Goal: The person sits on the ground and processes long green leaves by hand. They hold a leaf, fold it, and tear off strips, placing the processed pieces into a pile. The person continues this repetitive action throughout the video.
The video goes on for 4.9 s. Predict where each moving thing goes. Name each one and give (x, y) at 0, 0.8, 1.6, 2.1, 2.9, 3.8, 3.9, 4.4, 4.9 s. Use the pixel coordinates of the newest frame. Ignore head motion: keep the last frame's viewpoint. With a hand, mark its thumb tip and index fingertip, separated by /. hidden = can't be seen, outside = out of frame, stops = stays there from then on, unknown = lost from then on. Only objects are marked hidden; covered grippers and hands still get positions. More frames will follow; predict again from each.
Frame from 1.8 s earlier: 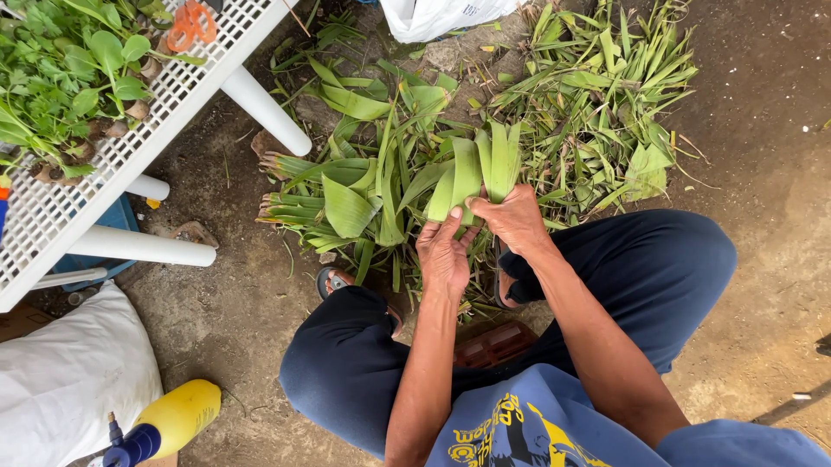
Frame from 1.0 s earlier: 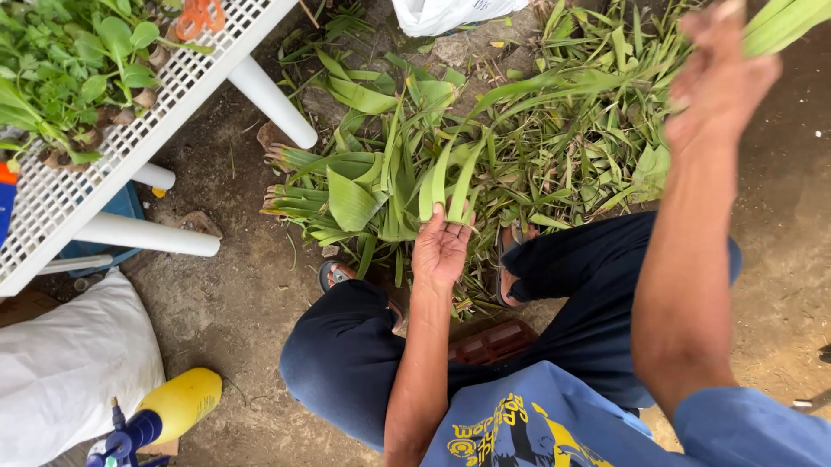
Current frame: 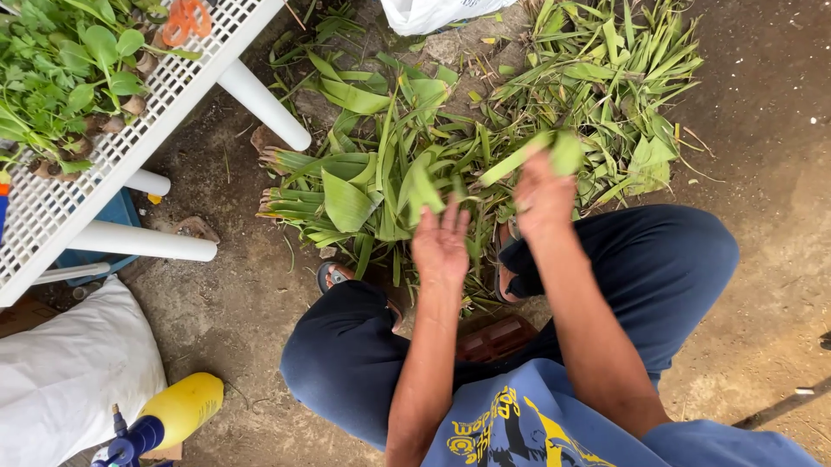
bunch of green leaf strips: (556, 153) (507, 160) (529, 167) (531, 165) (605, 137) (504, 160) (507, 165) (503, 163) (494, 169)
split green leaf: (423, 191) (459, 189) (465, 183) (454, 187) (430, 193) (439, 186) (443, 190) (450, 192) (447, 197)
left hand: (424, 207)/(425, 200) (459, 210)/(466, 210) (460, 197)/(500, 225) (447, 210)/(450, 203) (412, 209)/(414, 202) (440, 217)/(425, 202) (447, 218)/(430, 202) (460, 219)/(443, 206) (453, 213)/(435, 205)
right hand: (528, 157)/(539, 160) (489, 188)/(488, 193) (507, 213)/(514, 208) (500, 194)/(510, 196) (577, 147)/(573, 148) (472, 192)/(471, 194) (468, 194)/(469, 191) (465, 199)/(469, 190) (461, 210)/(465, 203)

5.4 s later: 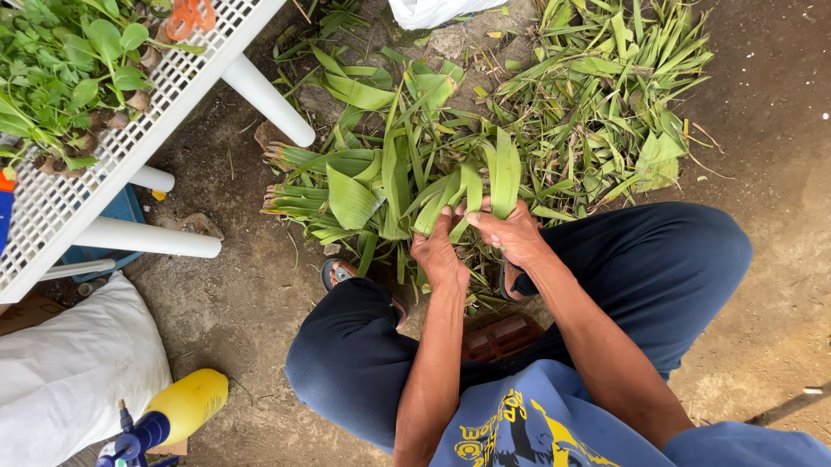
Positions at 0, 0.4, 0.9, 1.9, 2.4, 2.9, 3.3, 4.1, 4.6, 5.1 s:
bunch of green leaf strips: (503, 175) (716, 68) (493, 203) (641, 108) (515, 166) (500, 171) (513, 167) (636, 134) (503, 153) (507, 158)
split green leaf: (444, 201) (435, 206) (427, 201) (427, 187) (441, 186) (476, 185) (454, 179) (440, 180) (455, 182) (457, 182)
left hand: (445, 212)/(433, 206) (429, 218)/(421, 217) (424, 221)/(419, 223) (417, 211)/(433, 195) (422, 205)/(446, 186) (432, 207)/(466, 214) (445, 206)/(444, 201) (433, 214)/(430, 211) (447, 217)/(444, 216) (446, 217)/(443, 216)
right hand: (471, 216)/(470, 202) (790, 49)/(732, 36) (480, 197)/(468, 216) (617, 89)/(600, 97) (486, 181)/(472, 192) (480, 208)/(486, 217) (486, 209)/(492, 216) (557, 166)/(556, 168) (466, 198)/(473, 191) (475, 200)/(478, 192)

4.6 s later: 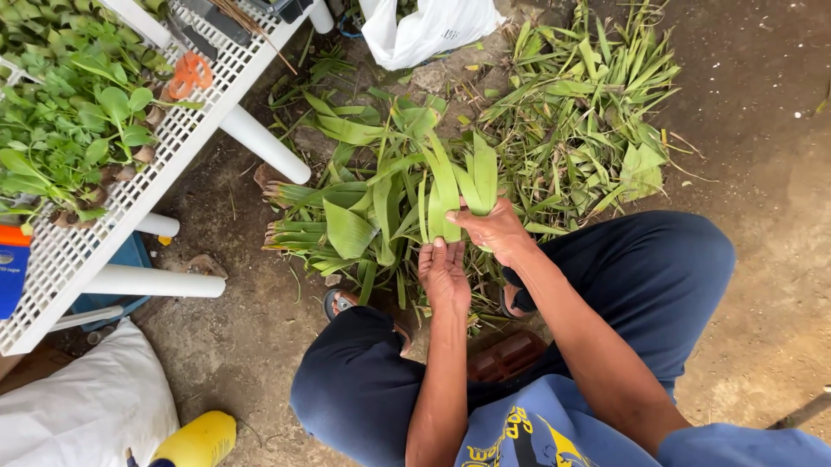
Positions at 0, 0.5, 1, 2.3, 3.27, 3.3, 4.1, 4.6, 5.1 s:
bunch of green leaf strips: (480, 175) (485, 179) (483, 180) (481, 195) (491, 164) stops
split green leaf: (440, 205) (442, 205) (440, 207) (440, 209) (450, 219) stops
right hand: (450, 219)/(456, 212) (459, 221)/(461, 213) (456, 220)/(458, 214) (452, 229)/(457, 221) (462, 204)/(464, 189) stops

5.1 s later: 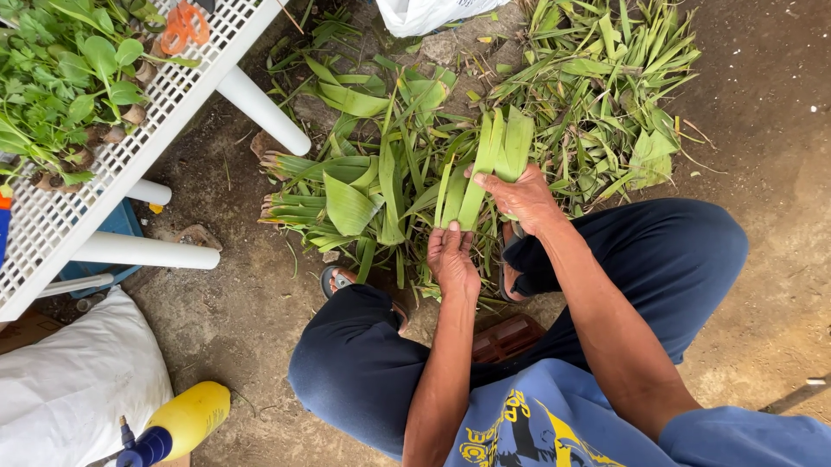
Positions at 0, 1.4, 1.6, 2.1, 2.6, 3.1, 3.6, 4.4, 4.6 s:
bunch of green leaf strips: (508, 145) (500, 181) (500, 181) (499, 183) (504, 169) (636, 92) (501, 167) (533, 192) (535, 190)
split green leaf: (458, 198) (456, 194) (456, 194) (456, 196) (460, 192) (444, 189) (443, 191) (471, 205) (473, 203)
left hand: (453, 223)/(445, 221) (462, 222)/(445, 213) (461, 222)/(444, 212) (461, 223)/(445, 214) (462, 222)/(447, 211) (445, 222)/(435, 217) (430, 217)/(434, 215) (460, 224)/(466, 238) (464, 225)/(469, 239)
right hand: (477, 179)/(477, 167) (477, 218)/(477, 208) (477, 221)/(477, 212) (475, 216)/(476, 209) (478, 193)/(483, 206) (544, 117)/(559, 113) (461, 191)/(476, 197) (516, 187)/(513, 188) (511, 193)/(509, 193)

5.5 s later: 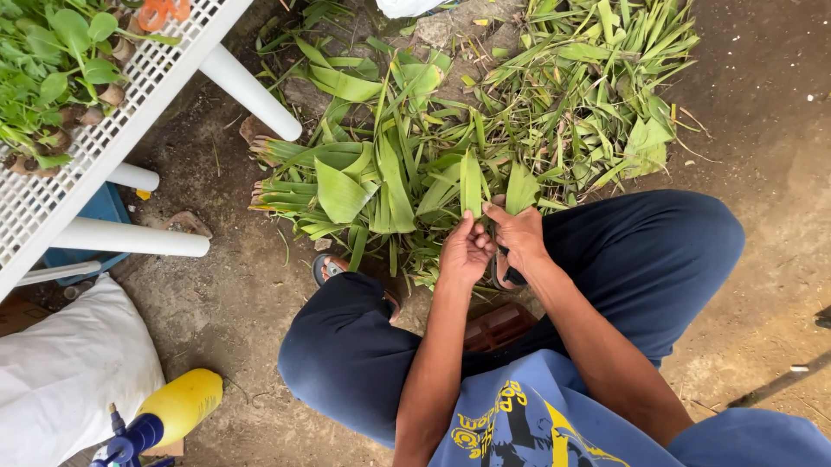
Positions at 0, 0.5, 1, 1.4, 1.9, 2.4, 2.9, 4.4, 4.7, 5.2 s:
bunch of green leaf strips: (521, 188) (527, 184) (532, 183) (552, 173) (520, 148) (497, 145) (536, 65) (490, 167) stops
wide green leaf: (392, 198) (392, 198) (435, 180) (428, 190) (430, 195) (428, 196) (434, 200) (431, 192) stops
left hand: (466, 209)/(469, 223) (463, 202)/(486, 217) (452, 211)/(438, 193) (438, 213)/(422, 208) (449, 212)/(439, 204) (458, 215)/(453, 207) (463, 221)/(453, 205) (451, 215)/(436, 204) stops
right hand: (483, 205)/(492, 206) (486, 215)/(498, 204) (486, 202)/(503, 197) (525, 175)/(524, 196) (467, 187)/(495, 187) (460, 193)/(482, 182) (482, 117)/(508, 109) (470, 208)/(466, 199) (470, 210)/(466, 202) (468, 208)/(468, 206)

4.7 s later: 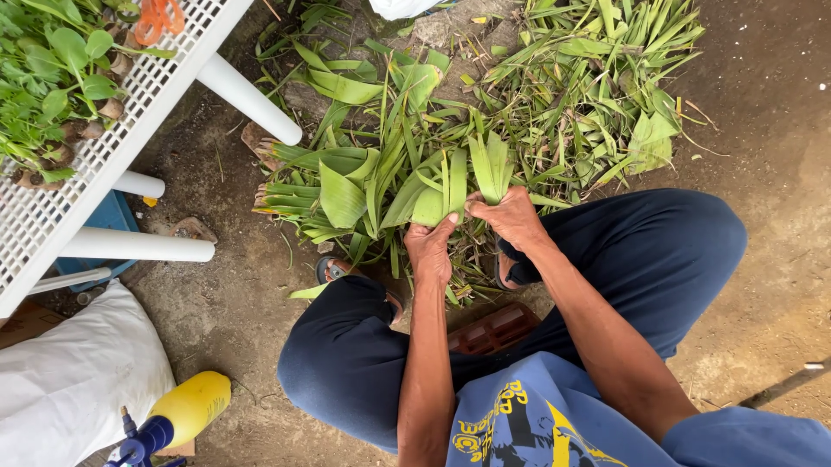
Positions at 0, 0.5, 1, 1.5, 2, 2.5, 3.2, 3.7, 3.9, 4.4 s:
bunch of green leaf strips: (490, 169) (488, 172) (500, 169) (766, 1) (473, 154) (483, 157) (544, 135) (498, 184) (491, 176) (483, 188)
wide green leaf: (430, 195) (431, 195) (428, 195) (419, 195) (418, 194) (424, 190) (406, 201) (412, 202) (412, 200) (426, 197)
left hand: (456, 218)/(436, 203) (453, 221)/(433, 206) (457, 217)/(439, 200) (438, 214)/(426, 204) (436, 210)/(424, 198) (426, 203)/(433, 196) (400, 214)/(412, 201) (407, 207)/(430, 199) (412, 211)/(426, 198) (447, 212)/(449, 209)
right hand: (470, 211)/(465, 203) (468, 209)/(468, 207) (469, 193)/(469, 198) outside (447, 185)/(453, 184) (454, 185)/(463, 186) (505, 149)/(504, 150) (465, 191)/(460, 196) (445, 211)/(451, 197) (472, 233)/(479, 213)

